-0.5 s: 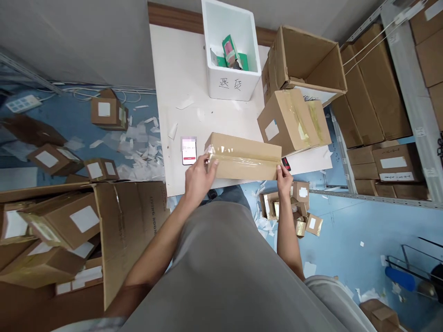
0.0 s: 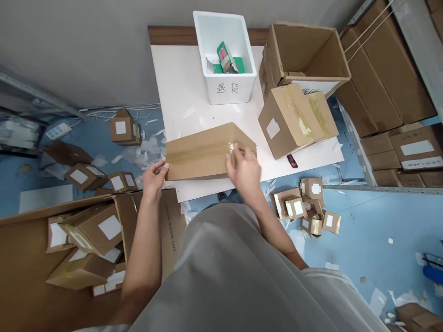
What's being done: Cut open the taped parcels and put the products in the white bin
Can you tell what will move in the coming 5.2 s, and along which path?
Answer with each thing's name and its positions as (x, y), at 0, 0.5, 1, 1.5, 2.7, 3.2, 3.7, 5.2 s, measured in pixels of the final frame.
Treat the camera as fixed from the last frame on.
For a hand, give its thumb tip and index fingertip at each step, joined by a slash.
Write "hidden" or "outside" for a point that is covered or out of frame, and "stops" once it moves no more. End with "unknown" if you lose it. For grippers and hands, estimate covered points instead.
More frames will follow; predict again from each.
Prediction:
long taped cardboard parcel: (210, 153) (218, 156) (239, 161) (239, 162) (232, 157) (232, 157) (232, 157) (244, 156)
larger yellow-taped cardboard box: (287, 120) (287, 120) (287, 120) (287, 120) (292, 118) (295, 110) stops
smaller yellow-taped cardboard box: (321, 116) (321, 116) (321, 116) (321, 116) (318, 116) (327, 111) (332, 105) (332, 105)
left hand: (169, 163)/(166, 162) (186, 164)/(183, 162) (210, 167)/(206, 160) (209, 170)/(204, 164) (303, 128)/(285, 121) (305, 123)/(289, 118) (301, 125)/(283, 124) (213, 162)/(210, 158)
right hand: (227, 155)/(230, 145) (252, 158)/(253, 153) (270, 169)/(273, 167) (269, 171)/(273, 170) (327, 127)/(326, 129) (329, 127)/(323, 127) (309, 142)/(310, 141) (284, 154)/(282, 159)

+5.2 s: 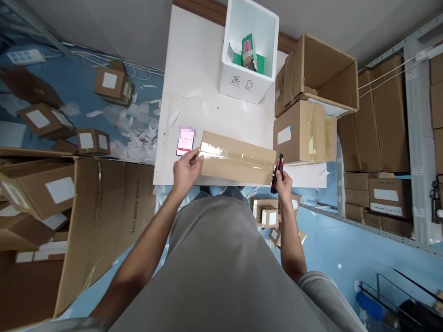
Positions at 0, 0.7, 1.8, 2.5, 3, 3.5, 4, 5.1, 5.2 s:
long taped cardboard parcel: (237, 159) (239, 166) (237, 170) (243, 166) (244, 167) (243, 167) (243, 169) (244, 162) (244, 162)
red and black utility knife: (278, 172) (242, 167) (226, 175) (248, 168) (253, 169) (239, 173) (238, 173) (267, 164) (277, 164)
left hand: (203, 156)/(201, 150) (216, 167)/(218, 157) (215, 179)/(217, 168) (215, 170)/(214, 162) (217, 172)/(213, 164) (217, 174)/(213, 167) (217, 175)/(213, 167) (245, 157)/(240, 143) (245, 156)/(240, 143)
right hand: (276, 169)/(273, 173) (242, 169)/(240, 161) (233, 178)/(227, 171) (261, 169)/(248, 163) (262, 171)/(250, 166) (246, 175)/(236, 169) (252, 177)/(237, 170) (277, 163)/(265, 163) (284, 164)/(273, 164)

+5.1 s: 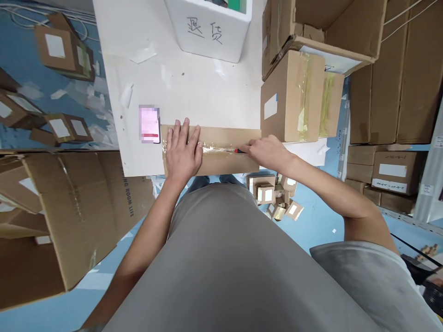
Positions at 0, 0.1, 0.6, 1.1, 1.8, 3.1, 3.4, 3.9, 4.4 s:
long taped cardboard parcel: (211, 150) (211, 150) (211, 150) (212, 149) (189, 146) (234, 142) stops
red and black utility knife: (240, 151) (252, 150) (271, 152) (274, 150) (252, 156) (212, 165) (210, 166) (208, 167) (213, 183)
left hand: (209, 145)/(203, 126) (210, 144)/(204, 126) (210, 144)/(202, 126) (208, 144)/(200, 125) (148, 139)/(120, 129) (204, 135)/(201, 124) stops
right hand: (252, 150)/(241, 149) (263, 150)/(252, 149) (278, 151)/(271, 151) (279, 151)/(271, 148) (242, 150)/(243, 150) (206, 169)/(207, 153) (206, 170)/(208, 154) (206, 171)/(209, 155) (214, 197)/(214, 179)

